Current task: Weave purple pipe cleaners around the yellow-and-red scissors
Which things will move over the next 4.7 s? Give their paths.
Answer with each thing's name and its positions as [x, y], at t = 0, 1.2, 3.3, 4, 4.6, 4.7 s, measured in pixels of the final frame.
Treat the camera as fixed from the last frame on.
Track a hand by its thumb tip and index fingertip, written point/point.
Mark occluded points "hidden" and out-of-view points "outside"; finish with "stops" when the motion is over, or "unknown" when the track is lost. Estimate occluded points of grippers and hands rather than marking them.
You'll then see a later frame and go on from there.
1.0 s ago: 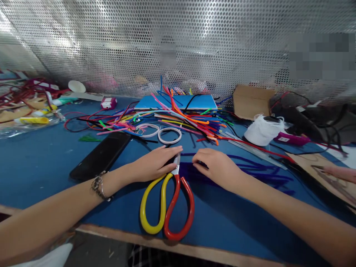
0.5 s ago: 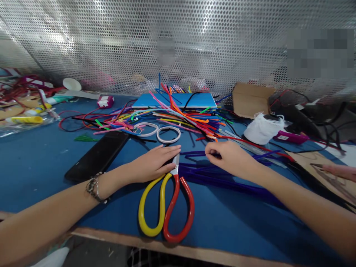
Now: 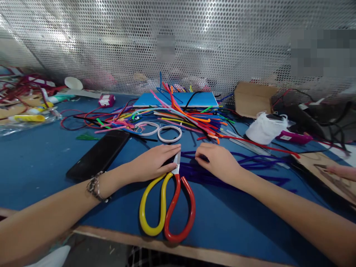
bunch of purple pipe cleaners: [234, 171] [230, 172] hidden hidden [228, 171] [226, 172]
left hand: [178, 165]/[181, 149] [177, 164]/[182, 157] stops
right hand: [198, 158]/[198, 162] [210, 153]/[211, 156] unknown

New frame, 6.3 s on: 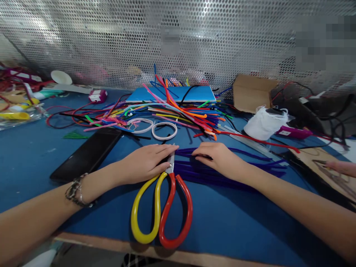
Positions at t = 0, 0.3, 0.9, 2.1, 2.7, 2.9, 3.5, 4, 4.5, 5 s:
bunch of purple pipe cleaners: [224, 172] [223, 171] [226, 171] [226, 167] [225, 170] [224, 169] [230, 163] [230, 162] [227, 165] [225, 165]
right hand: [195, 157]/[190, 159] [195, 156]/[191, 160] [193, 157]/[193, 161] [228, 154]/[233, 160] [201, 162]/[202, 166] [204, 160]/[205, 166] [184, 159]/[185, 162] [185, 158]/[186, 162] [194, 157]/[196, 160] [197, 156]/[200, 160]

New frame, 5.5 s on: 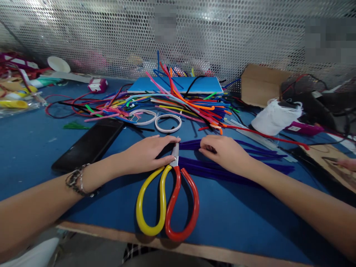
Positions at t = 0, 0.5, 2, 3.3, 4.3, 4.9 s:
bunch of purple pipe cleaners: [234, 159] [233, 159] [240, 157] [237, 155] [235, 160] [242, 157]
right hand: [201, 150]/[205, 154] [197, 150]/[200, 153] [191, 159]/[194, 164] [189, 152]/[190, 154] [219, 151]/[220, 150] [191, 159]/[190, 162]

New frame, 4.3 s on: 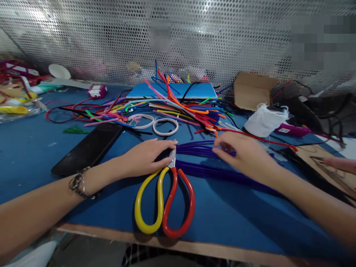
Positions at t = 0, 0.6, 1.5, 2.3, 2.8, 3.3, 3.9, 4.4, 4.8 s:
bunch of purple pipe cleaners: [228, 160] [234, 157] [231, 156] stops
left hand: [171, 159]/[175, 150] [172, 161]/[176, 148] [172, 164]/[176, 147] [171, 167]/[175, 148] stops
right hand: [213, 152]/[214, 151] [187, 160]/[187, 163] [185, 155]/[185, 157] [188, 165]/[188, 166] [190, 165]/[189, 169] [191, 166]/[189, 168] [192, 165]/[190, 166] [184, 162]/[182, 166] [184, 162]/[182, 165]

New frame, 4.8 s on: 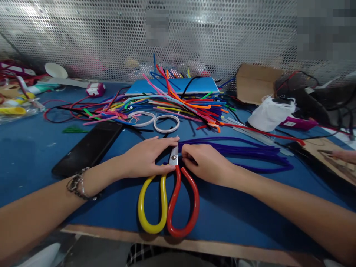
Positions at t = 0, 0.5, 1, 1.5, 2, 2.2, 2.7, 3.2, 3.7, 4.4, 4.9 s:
left hand: [175, 167]/[179, 144] [175, 167]/[179, 144] [175, 168]/[180, 143] [174, 167]/[178, 144] [174, 167]/[178, 144] [174, 166]/[180, 145] [174, 167]/[180, 143] [174, 161]/[178, 152] [169, 171]/[177, 153] [170, 175]/[177, 154] [169, 175]/[177, 153]
right hand: [187, 159]/[185, 163] [185, 159]/[185, 164] [183, 156]/[182, 161] [184, 155]/[182, 161] [183, 154]/[185, 159] [181, 154]/[182, 158] [180, 152]/[181, 157] [187, 153]/[186, 154] [185, 151]/[186, 155] [194, 158]/[191, 156] [208, 149]/[204, 151]

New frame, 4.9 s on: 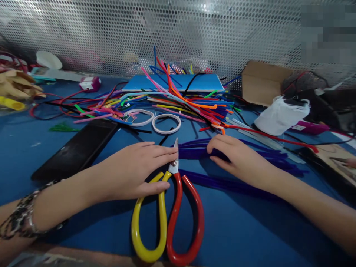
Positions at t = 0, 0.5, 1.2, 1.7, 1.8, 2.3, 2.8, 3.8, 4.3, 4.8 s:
bunch of purple pipe cleaners: [239, 159] [240, 160] [246, 160] [246, 162] [247, 163] [244, 161] [243, 162] [241, 161] stops
left hand: [168, 184]/[178, 159] [168, 184]/[177, 159] [168, 185]/[178, 160] [168, 185]/[178, 160] [168, 186]/[178, 159] [167, 185]/[177, 157] [169, 184]/[180, 154] [166, 163]/[172, 149] [168, 167]/[172, 152] [168, 185]/[156, 175]
right hand: [213, 155]/[208, 157] [233, 149]/[226, 150] [193, 172]/[191, 174] [195, 164]/[194, 170] [195, 164]/[192, 169] [184, 166]/[184, 169] [187, 166]/[189, 171] [186, 166]/[188, 171] [183, 165]/[185, 171] [189, 165]/[190, 169]

